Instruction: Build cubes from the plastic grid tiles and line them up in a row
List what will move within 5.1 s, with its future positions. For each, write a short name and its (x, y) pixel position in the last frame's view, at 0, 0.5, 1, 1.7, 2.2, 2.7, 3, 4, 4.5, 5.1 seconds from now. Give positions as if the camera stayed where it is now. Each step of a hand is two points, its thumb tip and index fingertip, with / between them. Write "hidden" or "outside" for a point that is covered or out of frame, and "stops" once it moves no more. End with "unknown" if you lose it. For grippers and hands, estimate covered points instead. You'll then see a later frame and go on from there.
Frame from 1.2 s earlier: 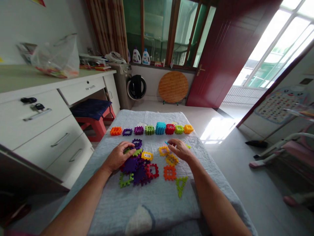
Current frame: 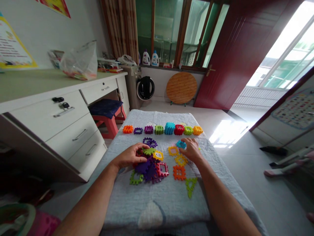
turquoise grid tile: (181, 144) (174, 124) (170, 124) (170, 124) (170, 124) (170, 124) (170, 124) hidden hidden hidden
yellow tile with white picture: (158, 155) (158, 156) (158, 156) (158, 156) (158, 156) (159, 156) (166, 153) (183, 139) (177, 145) (178, 144)
solid green tile: (149, 151) (135, 150) (134, 148) (138, 153) (138, 153) hidden hidden hidden hidden hidden
solid dark purple tile: (143, 167) (134, 174) (131, 180) stops
left hand: (146, 160)/(150, 149) (139, 155)/(142, 152) (141, 151)/(138, 145) (142, 146)/(143, 144) (137, 141)/(140, 139) (143, 146)/(144, 144) (144, 147)/(146, 146) (142, 144)/(143, 144) stops
right hand: (181, 148)/(181, 141) (176, 128)/(173, 122) (174, 130)/(170, 124) (173, 147)/(173, 150) (180, 142)/(179, 139) (159, 162)/(156, 155) (167, 151)/(163, 148) (178, 142)/(180, 135) (174, 149)/(177, 143) (174, 151)/(177, 138)

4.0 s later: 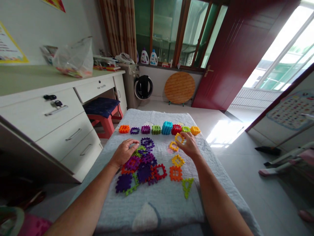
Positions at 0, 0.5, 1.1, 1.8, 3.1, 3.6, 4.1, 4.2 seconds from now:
yellow tile with white picture: (180, 139) (174, 145) (175, 145) (174, 144) (195, 128) stops
yellow open frame tile: (174, 146) (174, 146) (175, 147) (174, 147) (195, 130) (196, 129) hidden hidden
right hand: (176, 142)/(177, 135) (171, 150)/(175, 143) (171, 151)/(175, 138) (172, 150)/(174, 141) (198, 132)/(196, 125) (198, 132)/(196, 122) (176, 164)/(176, 156) (176, 164)/(174, 156)

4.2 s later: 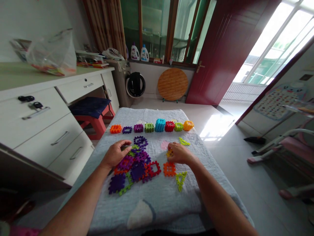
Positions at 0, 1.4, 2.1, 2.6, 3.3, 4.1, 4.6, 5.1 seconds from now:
yellow grid tile: (170, 153) (194, 122) (189, 123) stops
left hand: (132, 147)/(131, 144) (132, 146)/(132, 143) (132, 146)/(131, 143) (132, 146)/(131, 143) (127, 144)/(131, 142) (144, 141)/(148, 135) (140, 141)/(141, 137) (137, 143)/(136, 138)
right hand: (170, 159)/(168, 152) (193, 128)/(191, 118) (194, 126)/(188, 120) (197, 122)/(196, 117) (163, 146)/(159, 145) stops

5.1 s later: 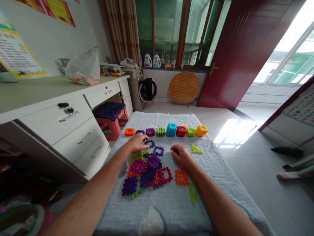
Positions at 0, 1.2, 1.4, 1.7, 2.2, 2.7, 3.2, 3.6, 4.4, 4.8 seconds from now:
dark purple frame tile: (149, 144) (159, 147) (157, 144) (157, 143) (160, 142) (144, 138) (137, 143) (138, 143) (141, 130) (141, 131)
second dark purple frame tile: (158, 151) (160, 151) (158, 147) (157, 146) (160, 145) (145, 141) (137, 145) (138, 145) (141, 133) (141, 133)
left hand: (149, 147)/(148, 142) (156, 153)/(160, 147) (155, 149)/(159, 142) (154, 148)/(158, 139) (156, 149)/(161, 141) (144, 144)/(145, 136) (134, 149)/(138, 139) (136, 148)/(139, 142) (137, 135)/(142, 130) (138, 137)/(142, 132)

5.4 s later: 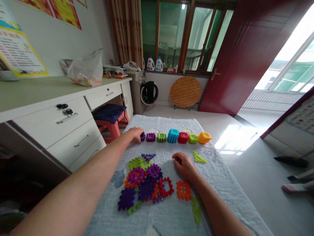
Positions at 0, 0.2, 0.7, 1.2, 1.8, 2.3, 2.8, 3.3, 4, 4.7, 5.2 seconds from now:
magenta grid tile: (137, 176) (137, 176) (137, 176) (140, 171) (142, 152) (167, 159) (167, 159) (168, 160) (161, 152) (152, 137) (153, 137)
second magenta grid tile: (154, 171) (154, 171) (154, 171) (154, 171) (154, 171) (154, 171) (159, 160) (167, 157) (161, 149) (152, 135) (152, 135)
left hand: (137, 142)/(144, 136) (137, 142)/(145, 132) (133, 169)/(139, 161) (138, 178)/(147, 163) (144, 161)/(144, 149) (149, 165)/(161, 159) (153, 165)/(163, 156) (163, 163)/(171, 151) (159, 157)/(162, 148) (150, 139)/(152, 134) unknown

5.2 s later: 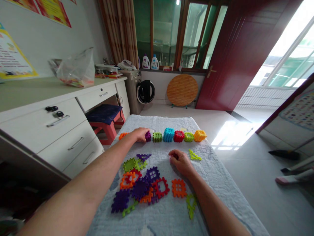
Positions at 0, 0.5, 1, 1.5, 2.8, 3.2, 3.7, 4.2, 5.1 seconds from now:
purple triangle tile: (143, 157) (143, 157) (143, 157) (143, 157) (143, 157) (156, 152) (159, 157) stops
solid green tile: (130, 165) (130, 165) (130, 165) (130, 165) (130, 165) (130, 165) (125, 162) (140, 163) (141, 162)

